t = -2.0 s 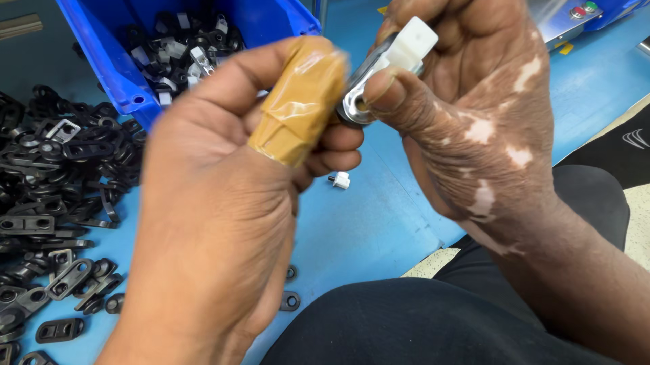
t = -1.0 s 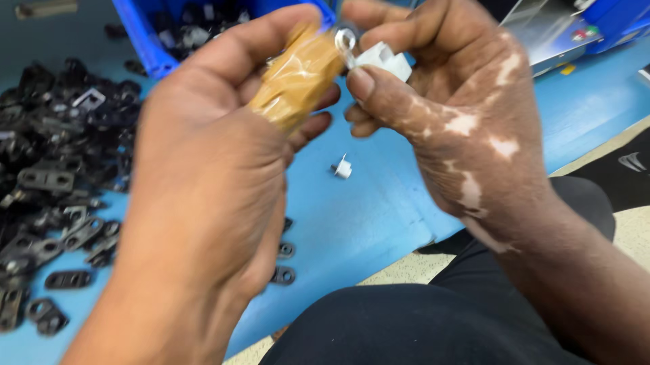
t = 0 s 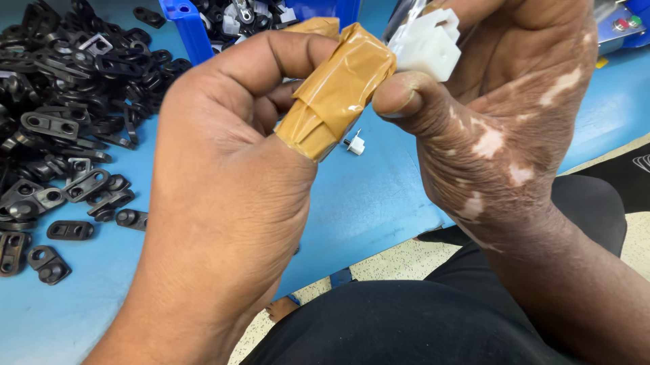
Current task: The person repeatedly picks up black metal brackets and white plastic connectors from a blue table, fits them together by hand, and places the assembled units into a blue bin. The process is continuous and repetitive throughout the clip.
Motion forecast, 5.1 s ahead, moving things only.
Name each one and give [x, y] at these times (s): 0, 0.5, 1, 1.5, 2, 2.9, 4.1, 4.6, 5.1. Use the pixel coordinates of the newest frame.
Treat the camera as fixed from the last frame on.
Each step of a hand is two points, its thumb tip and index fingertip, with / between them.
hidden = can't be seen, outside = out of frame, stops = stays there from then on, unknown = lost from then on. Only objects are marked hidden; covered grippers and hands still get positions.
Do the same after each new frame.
white plastic connector with metal tab: [426, 47] [415, 63] [415, 68] hidden hidden hidden hidden hidden hidden
black oval bracket: [399, 20] [397, 23] [392, 42] hidden hidden hidden hidden hidden hidden
white plastic connector with metal tab: hidden hidden [374, 169] [374, 169] [371, 172] [404, 97] outside hidden [493, 25]
black oval bracket: hidden hidden hidden hidden [289, 141] [361, 145] [443, 88] [445, 14] [434, 98]
left hand: [353, 108]/[353, 79] [334, 161]/[395, 98] [366, 31]/[377, 41] [295, 170]/[285, 154] [281, 170]/[293, 140] [343, 116]/[368, 105] [399, 94]/[403, 39] [390, 80]/outside [441, 56]/[431, 19]
right hand: [392, 119]/[454, 47] [395, 119]/[451, 42] [396, 125]/[454, 50] [391, 62]/[416, 7] [366, 187]/[365, 176] [393, 124]/[398, 93] [476, 38]/outside [480, 14]/outside [463, 78]/[483, 27]

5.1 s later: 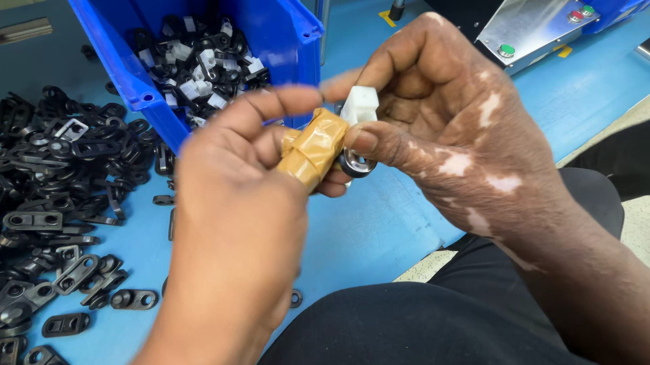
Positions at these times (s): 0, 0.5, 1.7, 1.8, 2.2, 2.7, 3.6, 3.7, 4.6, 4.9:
white plastic connector with metal tab: [361, 107] [394, 90] [316, 172] [324, 163] [349, 178] hidden hidden hidden hidden hidden
black oval bracket: [352, 152] [358, 118] [305, 135] [308, 120] [345, 131] hidden hidden hidden hidden hidden
white plastic connector with metal tab: [335, 184] [335, 184] [335, 184] [335, 184] [335, 184] [335, 184] [363, 207] [365, 209] [335, 165] [334, 161]
black oval bracket: hidden hidden hidden hidden hidden hidden [249, 208] [236, 196] [319, 197] [295, 175]
left hand: [348, 118]/[339, 84] [328, 129]/[329, 99] [272, 122]/[258, 74] [285, 118]/[276, 75] [311, 172]/[289, 96] [301, 308]/[285, 254] [256, 217]/[250, 192] [250, 207]/[239, 185] [302, 183]/[313, 164] [281, 173]/[304, 157]
right hand: [366, 137]/[379, 88] [374, 132]/[410, 66] [303, 175]/[339, 119] [311, 169]/[349, 94] [329, 201]/[388, 125] [361, 102]/[365, 43] [350, 213]/[356, 199] [357, 194]/[350, 197] [340, 184]/[333, 152] [343, 183]/[334, 148]

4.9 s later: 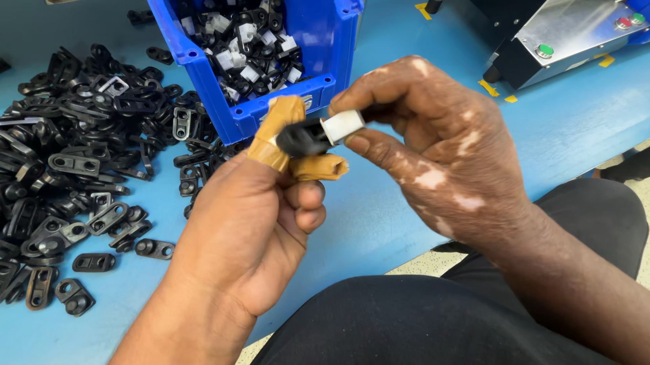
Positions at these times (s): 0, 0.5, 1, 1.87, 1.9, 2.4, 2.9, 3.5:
white plastic connector with metal tab: [342, 126] hidden [311, 57] [327, 67] [329, 65] [315, 94] [351, 114] [320, 107]
black oval bracket: [304, 139] [332, 117] [304, 116] [309, 74] [308, 64] [330, 75] [351, 86] [321, 95]
left hand: [291, 138]/[314, 126] [321, 101]/[284, 73] [293, 70]/[295, 27] [271, 76]/[261, 41] [266, 83]/[258, 47] [292, 48]/outside [328, 50]/outside [302, 132]/[298, 98]
right hand: [349, 149]/[343, 112] [344, 83]/[329, 27] [319, 108]/[339, 59] [334, 88]/[343, 66] [337, 85]/[346, 62] [309, 98]/[330, 71] [323, 159]/[381, 91] [287, 158]/[318, 76]

